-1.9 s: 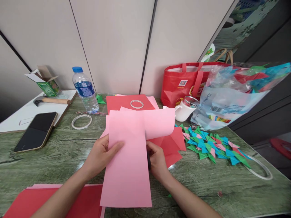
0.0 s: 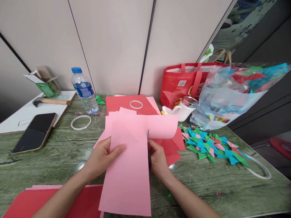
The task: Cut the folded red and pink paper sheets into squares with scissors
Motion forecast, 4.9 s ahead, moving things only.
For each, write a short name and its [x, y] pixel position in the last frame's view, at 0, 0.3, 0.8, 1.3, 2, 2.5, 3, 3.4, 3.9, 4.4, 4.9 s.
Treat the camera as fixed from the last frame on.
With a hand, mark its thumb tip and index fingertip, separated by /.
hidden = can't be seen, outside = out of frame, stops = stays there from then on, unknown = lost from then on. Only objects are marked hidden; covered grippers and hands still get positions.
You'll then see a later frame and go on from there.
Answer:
narrow pink paper strip: [163, 127] [163, 126] [162, 126] [163, 126] [161, 127] [161, 127] [160, 131] [162, 131] stops
left hand: [126, 146]/[125, 147] [126, 146]/[125, 147] [126, 146]/[125, 147] [126, 146]/[125, 146] [126, 145]/[121, 152] [124, 145]/[120, 151] [124, 145]/[120, 150] [126, 146]/[122, 151] stops
right hand: [137, 153]/[140, 148] [138, 152]/[141, 150] [138, 152]/[141, 150] [140, 152]/[142, 152] [135, 155]/[137, 144] [135, 156]/[140, 139] [134, 156]/[134, 144] [135, 155]/[136, 142] [135, 155]/[136, 141] [135, 155]/[136, 142] [135, 154]/[137, 145]

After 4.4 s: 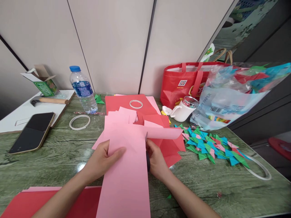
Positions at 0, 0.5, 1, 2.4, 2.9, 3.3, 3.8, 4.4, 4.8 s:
right hand: [135, 156]/[136, 143] [135, 155]/[137, 145] [135, 155]/[141, 152] [138, 155]/[143, 153] [139, 155]/[142, 153] [138, 154]/[143, 154] [139, 153]/[144, 154] [139, 152]/[142, 149] [139, 152]/[144, 151]

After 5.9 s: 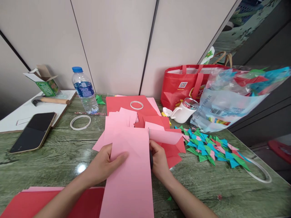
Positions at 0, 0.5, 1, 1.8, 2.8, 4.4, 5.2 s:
black-handled scissors: [151, 151] [152, 146] [149, 153] [149, 155] [150, 154] [153, 153] [179, 132]
long pink paper sheet: [129, 170] [129, 168] [126, 164] [128, 167] [132, 167] [123, 141] [162, 133]
narrow pink paper strip: [165, 136] [156, 132] stops
left hand: [129, 153]/[127, 158] [127, 150]/[123, 157] [121, 146]/[117, 157] [126, 151]/[121, 159] [128, 151]/[124, 159] [108, 132]/[112, 137] [128, 161]/[131, 153]
right hand: [141, 154]/[146, 153] [143, 147]/[146, 149] [137, 157]/[139, 149] [136, 157]/[141, 155] [137, 156]/[143, 156] [143, 152]/[148, 147] [172, 130]/[175, 127]

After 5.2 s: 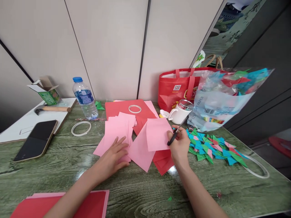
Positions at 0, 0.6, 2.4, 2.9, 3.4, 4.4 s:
black-handled scissors: [176, 133] [136, 157] [148, 148] [153, 150] [158, 152] [162, 137]
narrow pink paper strip: [143, 150] [139, 139] hidden hidden hidden hidden
large creased pink paper sheet: [117, 134] [117, 134] [119, 139] [141, 164] [141, 141] [130, 135]
left hand: [128, 163]/[131, 155] [124, 161]/[127, 141] [114, 148]/[122, 147] [118, 168]/[124, 152] [116, 152]/[121, 154] [115, 141]/[118, 142]
right hand: [168, 132]/[172, 128] [139, 164]/[133, 156] [142, 144]/[139, 144] [143, 148]/[137, 147] [147, 141]/[144, 136] [151, 139]/[153, 133]

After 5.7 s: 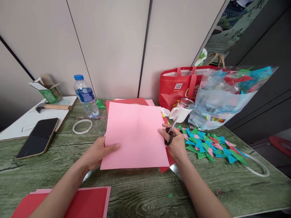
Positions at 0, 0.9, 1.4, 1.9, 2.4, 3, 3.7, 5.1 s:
black-handled scissors: [170, 131] [168, 132] [164, 133] [173, 131] [169, 131] [141, 156] [143, 157] [142, 157]
large creased pink paper sheet: [135, 136] [133, 163] [128, 161] [138, 130] [133, 119] [119, 102] [128, 108] [129, 110]
left hand: [121, 146]/[124, 142] [117, 141]/[120, 141] [112, 135]/[113, 137] [121, 147]/[122, 151] [118, 139]/[120, 139] [113, 133]/[115, 134] [120, 139]/[122, 141] [118, 139]/[120, 144]
right hand: [160, 131]/[163, 125] [157, 134]/[161, 128] [153, 137]/[157, 129] [163, 130]/[167, 125] [159, 132]/[163, 126] [131, 167]/[132, 157] stops

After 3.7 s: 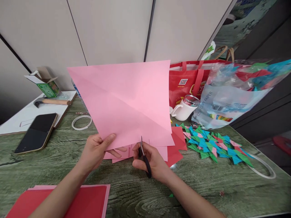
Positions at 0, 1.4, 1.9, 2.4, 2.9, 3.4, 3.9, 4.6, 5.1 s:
large creased pink paper sheet: [129, 104] [129, 106] [130, 107] [129, 106] [133, 108] [133, 108] [132, 108] [137, 112] [136, 114]
left hand: [119, 137]/[121, 139] [117, 137]/[120, 142] [117, 137]/[119, 144] [117, 137]/[118, 146] [118, 139]/[119, 151] [118, 140]/[119, 151] [118, 139]/[119, 152] [121, 142]/[122, 155] [121, 142]/[122, 155]
right hand: [132, 167]/[135, 153] [131, 167]/[134, 155] [130, 167]/[134, 156] [131, 162]/[135, 157] [131, 164]/[136, 155] [131, 162]/[134, 153] [131, 160]/[135, 154] [132, 158]/[139, 158] [132, 159]/[138, 156]

